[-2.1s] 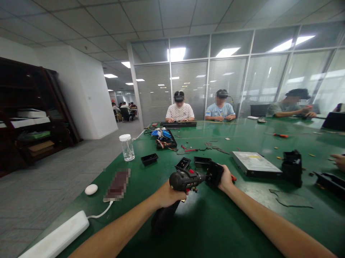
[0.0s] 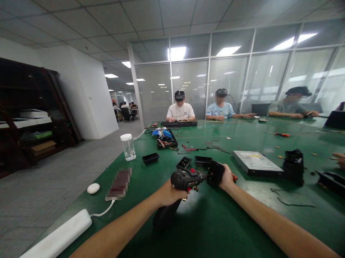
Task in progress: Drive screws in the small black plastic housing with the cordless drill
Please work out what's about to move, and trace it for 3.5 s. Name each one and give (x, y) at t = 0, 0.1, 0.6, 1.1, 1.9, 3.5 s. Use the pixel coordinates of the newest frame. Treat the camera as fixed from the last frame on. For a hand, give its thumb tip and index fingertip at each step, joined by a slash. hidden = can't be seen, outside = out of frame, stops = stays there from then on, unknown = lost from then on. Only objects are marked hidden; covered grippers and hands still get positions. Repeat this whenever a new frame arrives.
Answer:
black and red cordless drill: (182, 182) (182, 181) (182, 182) (182, 181) (182, 181) (173, 177)
left hand: (187, 197)/(191, 194) (187, 197)/(192, 193) (188, 197)/(192, 193) (187, 197)/(192, 192) (188, 197)/(191, 192) (181, 192)/(187, 182)

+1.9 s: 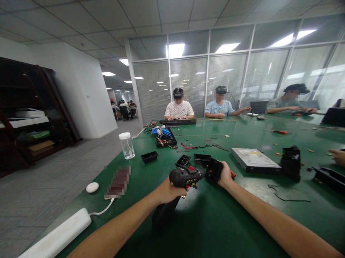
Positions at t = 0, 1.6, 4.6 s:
black and red cordless drill: (181, 179) (171, 175) (141, 207)
small black plastic housing: (215, 170) (214, 170) (206, 172)
left hand: (186, 195)/(190, 190) (180, 190)/(185, 180) (154, 219)/(156, 201)

